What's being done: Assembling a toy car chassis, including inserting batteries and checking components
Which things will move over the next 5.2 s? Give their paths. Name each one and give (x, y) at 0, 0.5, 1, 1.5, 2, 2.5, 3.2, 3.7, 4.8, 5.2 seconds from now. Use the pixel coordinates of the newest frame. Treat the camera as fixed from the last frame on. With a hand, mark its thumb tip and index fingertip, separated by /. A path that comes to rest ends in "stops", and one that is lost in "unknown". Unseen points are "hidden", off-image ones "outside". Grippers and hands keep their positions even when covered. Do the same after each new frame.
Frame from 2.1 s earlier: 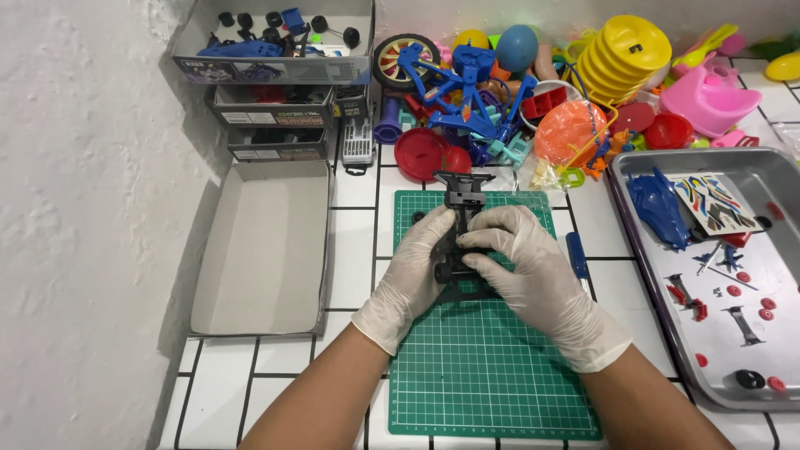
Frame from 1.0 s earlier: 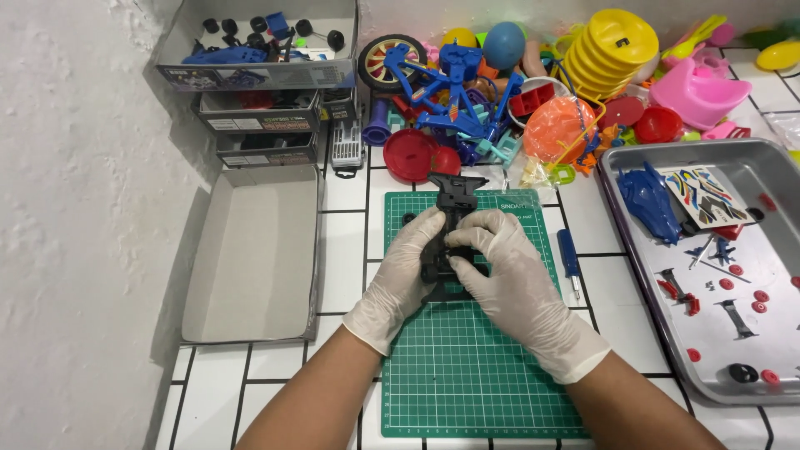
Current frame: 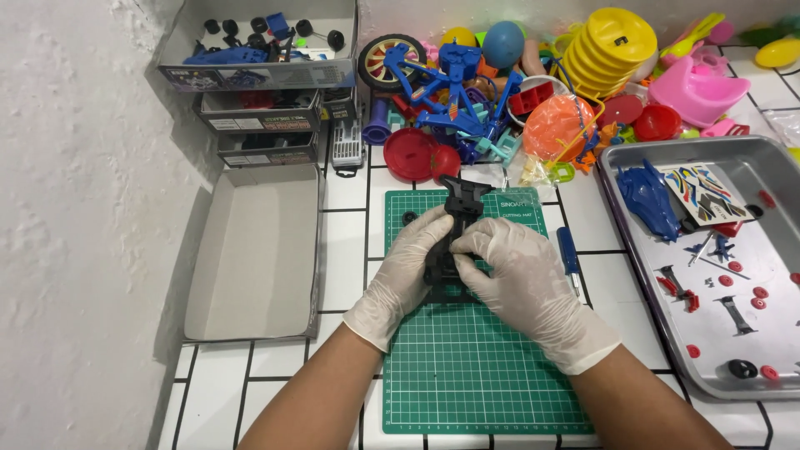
black toy car chassis: (455, 240) (452, 239) (450, 237) (435, 223) (430, 220) (431, 227) (424, 231) (432, 233) (436, 235) (438, 236)
blue-handled screwdriver: (569, 256) (569, 256) (569, 256) (569, 256) (569, 256) (569, 256) (569, 256) hidden (557, 226) (552, 230)
left hand: (452, 216)/(463, 205) (446, 215)/(460, 201) (443, 212)/(457, 200) (421, 200)/(437, 196) (419, 193)/(432, 193) (416, 207)/(424, 208) (420, 200)/(424, 205) (430, 208)/(433, 209) (433, 215)/(430, 216) (436, 212)/(431, 213)
right hand: (458, 254)/(457, 254) (454, 260)/(451, 250) (454, 257)/(447, 246) (474, 238)/(469, 203) (452, 263)/(448, 205) (457, 266)/(454, 215) (653, 255)/(631, 252) (552, 229)/(574, 219) (554, 223)/(545, 207) (549, 233)/(539, 215)

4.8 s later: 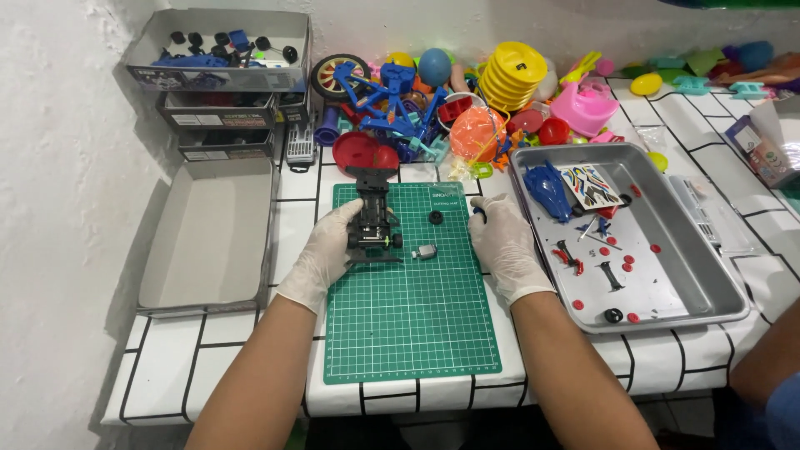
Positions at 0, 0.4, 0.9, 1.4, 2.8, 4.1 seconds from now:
small silver motor: (425, 251) (425, 251) (423, 250) (425, 230) (429, 180) (381, 224)
left hand: (370, 198)/(370, 201) (374, 197)/(372, 200) (377, 197)/(376, 194) (376, 189)/(375, 191) (378, 187)/(388, 188) (374, 191)/(384, 199)
right hand: (478, 212)/(472, 201) (474, 221)/(467, 207) (429, 253)/(418, 236) (417, 246)/(416, 222) (443, 184)/(429, 173) (387, 236)/(380, 218)

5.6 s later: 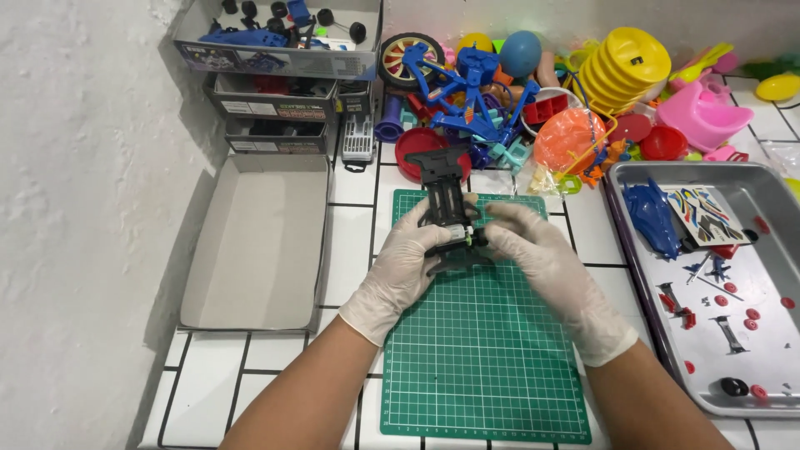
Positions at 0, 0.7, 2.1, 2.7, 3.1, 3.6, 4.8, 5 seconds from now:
black toy car chassis: (449, 210) (460, 213) (455, 205) (450, 204) (452, 204) (460, 208) (465, 232) (465, 231)
small silver motor: (455, 233) (462, 236) (460, 232) (453, 227) (452, 227) (461, 234) (466, 250) (466, 248)
left hand: (467, 237)/(470, 192) (477, 239)/(471, 190) (467, 230)/(455, 184) (462, 227)/(453, 182) (463, 228)/(451, 182) (475, 235)/(464, 188) (484, 250)/(469, 215) (477, 246)/(463, 212)
right hand: (487, 229)/(489, 206) (472, 234)/(472, 235) (491, 225)/(481, 240) (497, 232)/(478, 227) (503, 249)/(481, 226) (496, 248)/(468, 214) (491, 245)/(473, 210) (536, 211)/(527, 196)

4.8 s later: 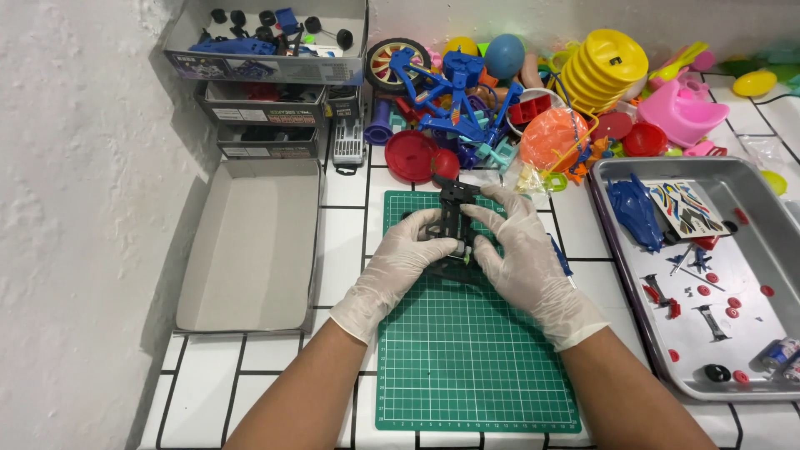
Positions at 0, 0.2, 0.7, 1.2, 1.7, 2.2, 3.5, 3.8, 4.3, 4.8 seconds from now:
black toy car chassis: (454, 230) (454, 229) (453, 235) (443, 235) stops
small silver motor: (455, 247) (455, 246) (450, 248) (439, 248) stops
blue and white AA battery: (776, 354) (776, 354) hidden hidden hidden hidden (488, 198) (463, 190) (473, 189) (489, 196)
left hand: (472, 246)/(458, 213) (465, 243)/(452, 210) (445, 231)/(449, 212) (424, 216)/(443, 219) (414, 210)/(437, 207) (422, 214)/(463, 213) (429, 207)/(439, 208) (434, 211)/(443, 213) stops
right hand: (480, 241)/(461, 208) (522, 207)/(512, 193) (765, 313)/(756, 308) (769, 350)/(771, 346) (740, 324)/(747, 311) (750, 308)/(752, 301) (497, 206)/(480, 171) (460, 207)/(456, 179) (491, 195)/(483, 179) (498, 182)/(479, 177)

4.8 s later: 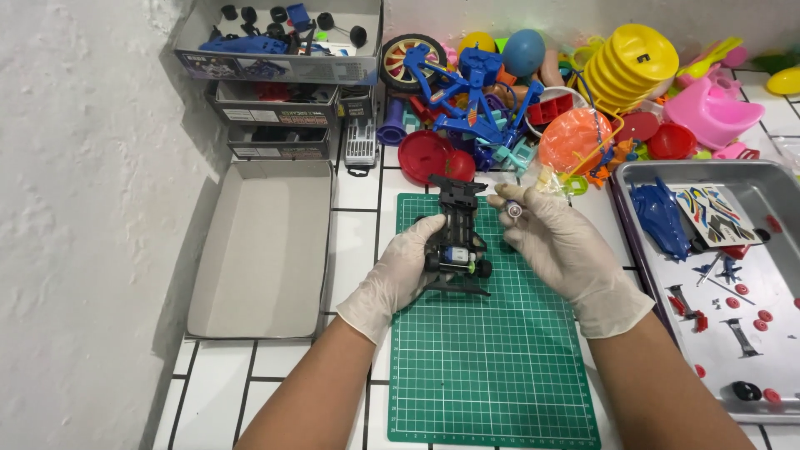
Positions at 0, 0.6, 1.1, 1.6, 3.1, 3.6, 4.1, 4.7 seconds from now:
blue and white AA battery: (514, 209) (513, 198) (525, 199) (468, 227) (457, 224) (456, 224) (452, 219) (458, 225)
blue and white AA battery: hidden hidden hidden hidden (567, 270) (567, 270) (553, 257) (535, 208)
left hand: (453, 220)/(460, 224) (453, 215)/(459, 221) (455, 214)/(460, 221) (460, 218)/(464, 222) (456, 219)/(467, 208) (469, 224)/(469, 207) (460, 219)/(478, 206) (473, 228)/(478, 210)
right hand: (519, 188)/(499, 181) (530, 203)/(505, 172) (550, 186)/(507, 203) (467, 243)/(468, 218) (459, 243)/(461, 224) (459, 244)/(457, 225) (547, 268)/(566, 274) (524, 211)/(532, 188)

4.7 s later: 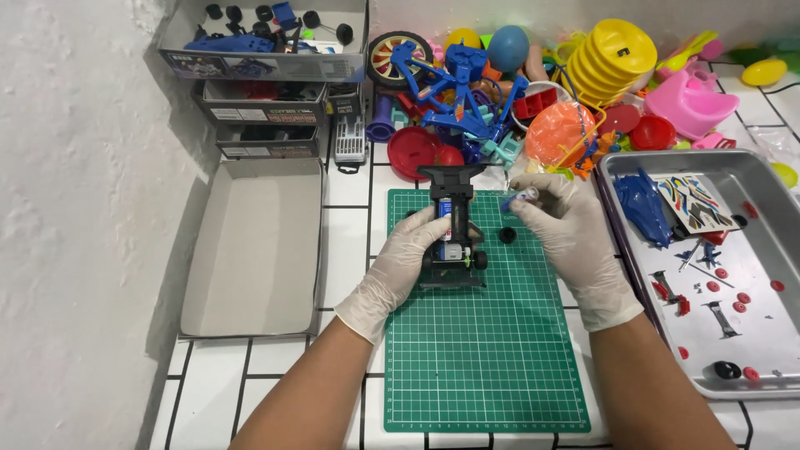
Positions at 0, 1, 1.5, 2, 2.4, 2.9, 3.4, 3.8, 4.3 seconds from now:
black toy car chassis: (451, 228) (456, 232) (462, 230) (462, 243) (468, 256) stops
small silver motor: (451, 251) (456, 255) (466, 255) (462, 270) (467, 284) stops
blue and white AA battery: (445, 217) (451, 222) (455, 222) (455, 238) (462, 250) stops
blue and white AA battery: (519, 199) (465, 224) (469, 224) (469, 237) (476, 250) stops
left hand: (459, 220)/(464, 203) (465, 223)/(467, 206) (477, 226)/(479, 207) (485, 244)/(480, 235) (493, 259)/(491, 253) (495, 261)/(494, 256) stops
right hand: (508, 203)/(516, 180) (460, 224)/(469, 202) (470, 220)/(489, 192) (475, 219)/(476, 207) (474, 225)/(476, 232) (474, 219)/(476, 229) (480, 225)/(481, 234) (479, 228)/(488, 241) (469, 230)/(477, 240)

